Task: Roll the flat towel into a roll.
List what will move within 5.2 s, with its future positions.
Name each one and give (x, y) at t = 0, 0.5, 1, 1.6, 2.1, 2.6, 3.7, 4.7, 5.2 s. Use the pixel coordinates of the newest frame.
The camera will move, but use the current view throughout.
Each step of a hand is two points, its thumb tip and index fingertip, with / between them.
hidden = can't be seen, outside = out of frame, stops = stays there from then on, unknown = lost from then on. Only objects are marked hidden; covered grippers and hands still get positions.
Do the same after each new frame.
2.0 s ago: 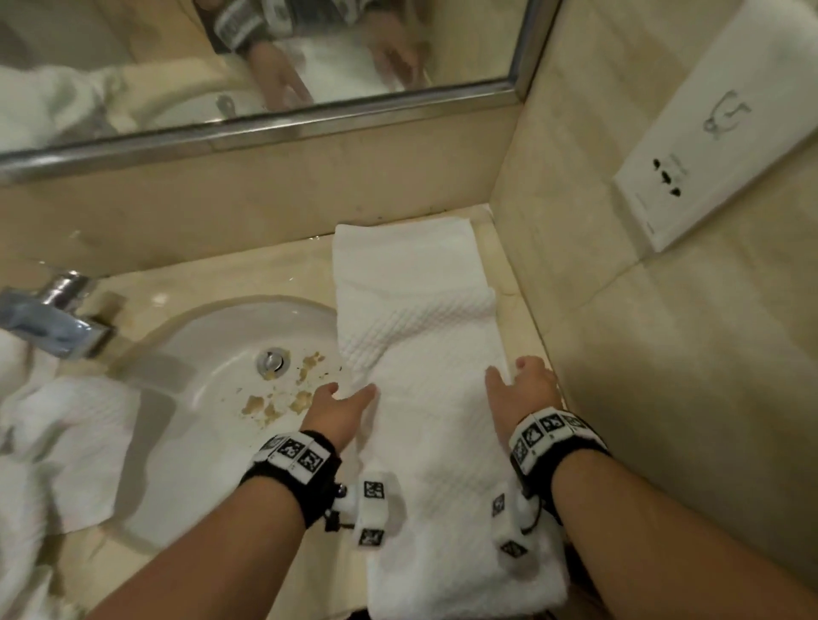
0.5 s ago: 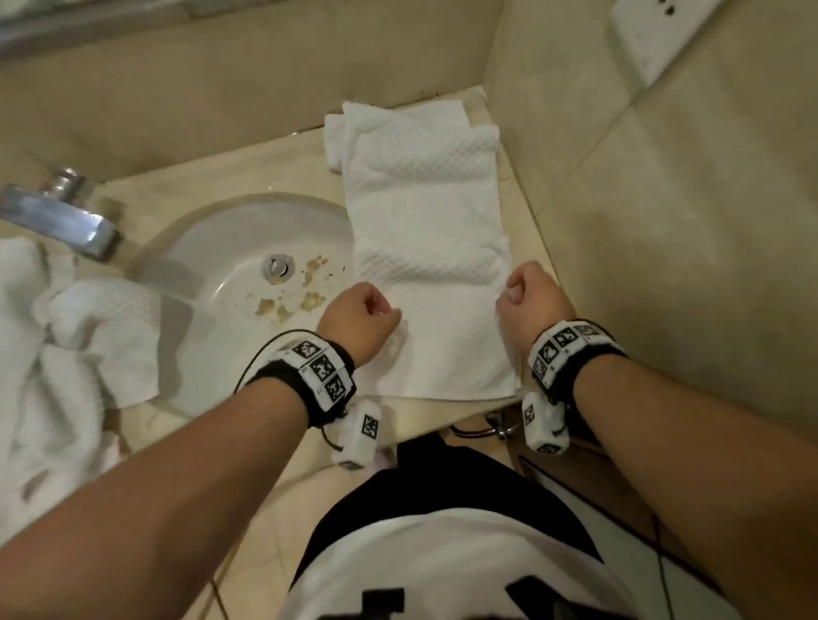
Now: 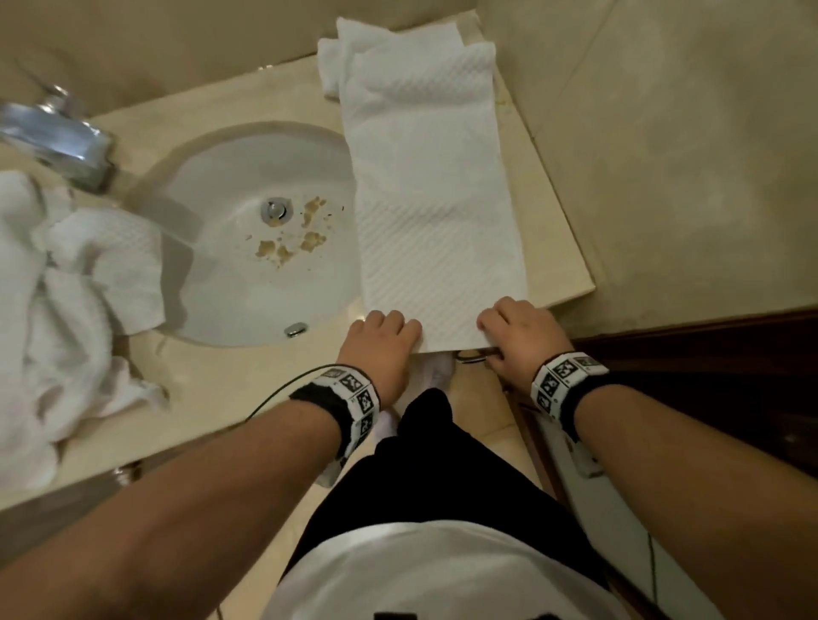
left hand: (399, 370)/(410, 337) (391, 378)/(404, 353) (410, 363)/(397, 348) (390, 364)/(389, 352) (387, 381)/(381, 362) (395, 376)/(417, 348) (417, 357)/(408, 349) (392, 368)/(385, 353) (374, 331)/(369, 320)
right hand: (495, 361)/(487, 332) (498, 334)/(496, 322) (530, 327)/(519, 318) (536, 336)/(535, 314) (517, 345)/(517, 319) (511, 349)/(514, 321) (514, 351)/(517, 323) (535, 330)/(522, 323) (528, 312)/(524, 308)

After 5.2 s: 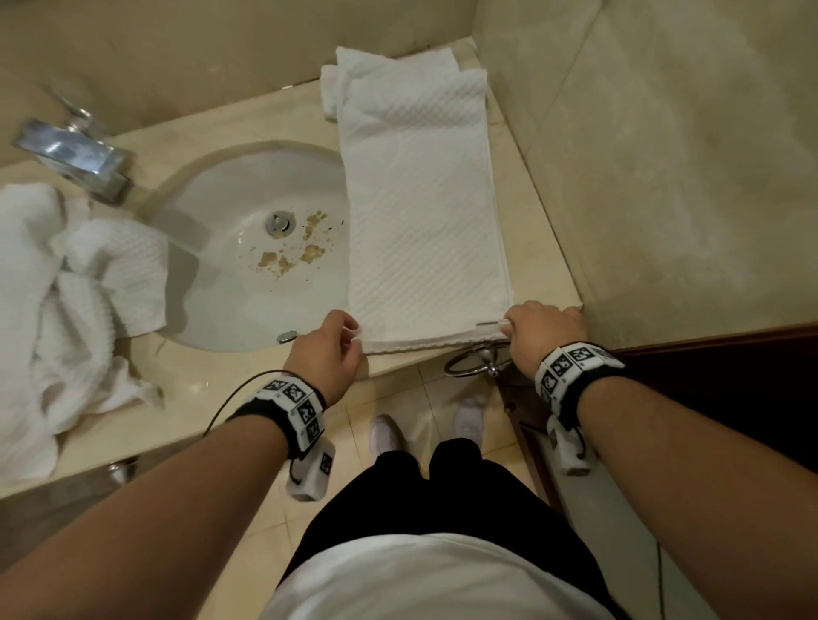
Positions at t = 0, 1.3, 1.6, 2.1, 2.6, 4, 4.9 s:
white textured towel: (421, 202) (422, 196) (422, 198) (420, 197) (421, 199) (421, 191) (418, 176)
left hand: (358, 340)/(354, 330) (365, 373)/(377, 361) (361, 376)/(374, 359) (392, 353)/(384, 340) (393, 325)/(394, 321) (376, 362)/(387, 344) (388, 302)/(398, 295)
right hand: (512, 327)/(509, 323) (472, 343)/(479, 339) (488, 354)/(479, 343) (492, 347)/(484, 329) (505, 333)/(489, 315) (506, 329)/(498, 312) (503, 317)/(483, 294)

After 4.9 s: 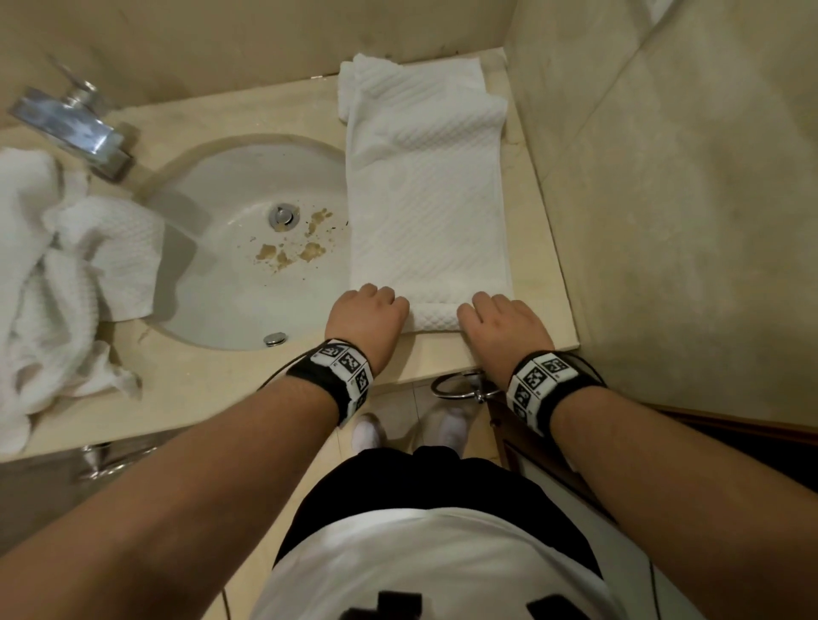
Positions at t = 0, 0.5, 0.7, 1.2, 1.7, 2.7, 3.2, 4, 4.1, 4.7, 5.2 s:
white textured towel: (426, 194) (426, 194) (429, 204) (430, 223) (430, 214) (428, 209) (435, 225) (430, 214) (430, 213) (423, 222) (422, 215)
left hand: (380, 320)/(391, 314) (373, 326)/(391, 306) (377, 345)/(395, 324) (400, 362)/(404, 345) (396, 338)/(405, 326) (437, 361)/(410, 308) (426, 364)/(408, 315) (436, 375)/(417, 318) (435, 377)/(416, 320) (432, 396)/(415, 345) (447, 368)/(409, 324)
right hand: (495, 349)/(477, 324) (496, 338)/(481, 319) (493, 336)/(480, 316) (501, 364)/(486, 335) (503, 383)/(496, 350) (459, 382)/(460, 313) (461, 372)/(459, 302) (442, 368)/(452, 312) (453, 354)/(454, 315) (470, 367)/(457, 338) (461, 321)/(459, 318)

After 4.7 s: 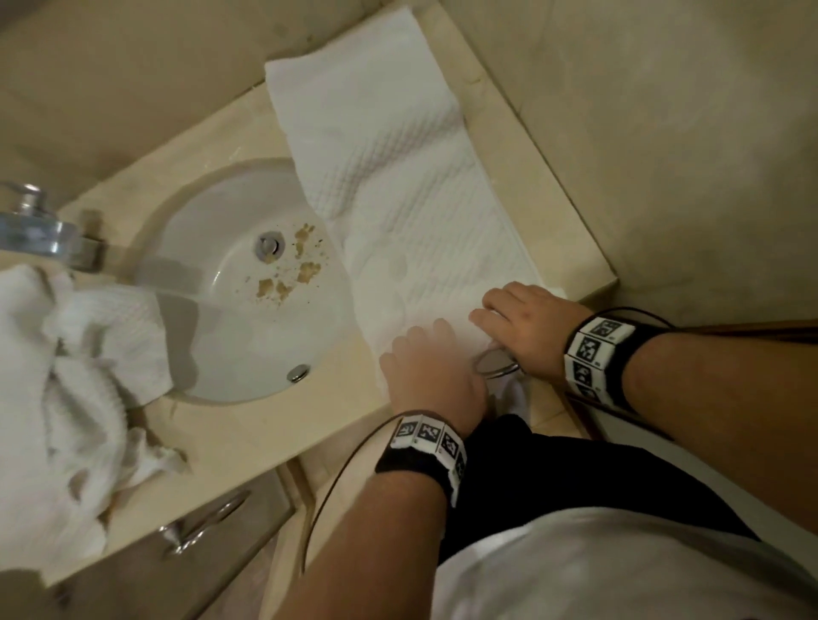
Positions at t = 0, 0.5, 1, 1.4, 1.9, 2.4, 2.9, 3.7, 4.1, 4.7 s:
white textured towel: (403, 205) (398, 197) (395, 192) (394, 193) (410, 217) (406, 206) (401, 197) (416, 220) (415, 218) (420, 235)
left hand: (472, 385)/(437, 336) (478, 351)/(424, 317) (467, 337)/(419, 298) (450, 355)/(427, 303) (476, 383)/(444, 324) (453, 347)/(424, 307) (421, 338)/(418, 287) (451, 338)/(427, 303) (438, 342)/(426, 295) (462, 347)/(428, 307)
right hand: (503, 341)/(479, 315) (477, 297)/(474, 294) (496, 365)/(462, 294) (499, 339)/(465, 291) (495, 350)/(466, 311) (495, 357)/(457, 296) (488, 316)/(446, 269) (499, 354)/(467, 301) (485, 326)/(460, 280) (488, 372)/(463, 305)

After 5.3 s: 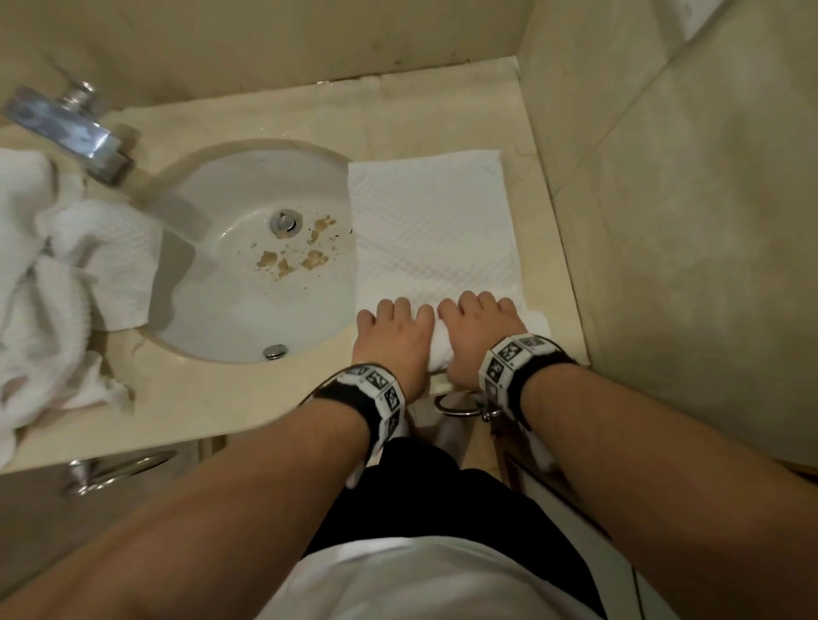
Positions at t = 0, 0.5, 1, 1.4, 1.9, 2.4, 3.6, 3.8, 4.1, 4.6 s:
white textured towel: (437, 262) (443, 283) (444, 275) (444, 279) (439, 286) (442, 286) (476, 284) (471, 311) stops
left hand: (421, 372)/(419, 323) (431, 382)/(419, 338) (417, 382)/(423, 332) (430, 373)/(425, 319) (448, 368)/(418, 320) (413, 371)/(414, 311) (439, 337)/(448, 289) (442, 362)/(445, 313) (460, 378)/(447, 305) (454, 357)/(452, 292)
right hand: (451, 362)/(445, 314) (456, 399)/(455, 348) (459, 382)/(449, 324) (447, 369)/(446, 315) (465, 397)/(453, 326) (480, 364)/(452, 303) (496, 352)/(482, 284) (488, 372)/(477, 310) (475, 362)/(483, 308) (471, 354)/(470, 282)

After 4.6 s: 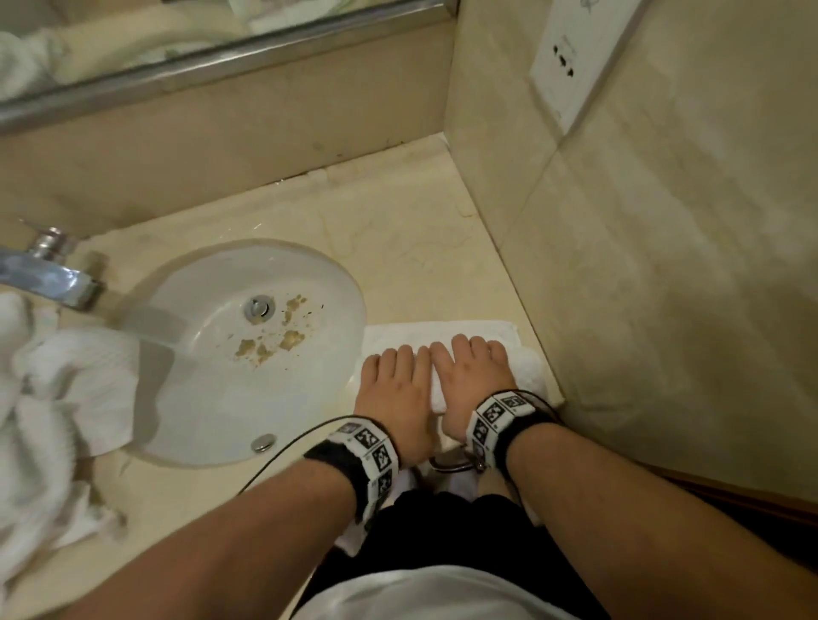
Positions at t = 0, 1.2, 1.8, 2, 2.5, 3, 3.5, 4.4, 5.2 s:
white textured towel: (441, 373) (428, 397) (435, 391) (437, 389) (388, 418) (275, 449) outside outside outside
left hand: (433, 423)/(421, 359) (388, 407)/(328, 400) (363, 382)/(367, 411) (362, 383)/(368, 411) (313, 425)/(322, 443) (167, 464)/(194, 472) outside outside outside
right hand: (449, 415)/(436, 346) (435, 417)/(421, 370) (454, 369)/(471, 322) (482, 350)/(541, 345) (421, 363)/(447, 379) (302, 401)/(334, 393) outside outside outside

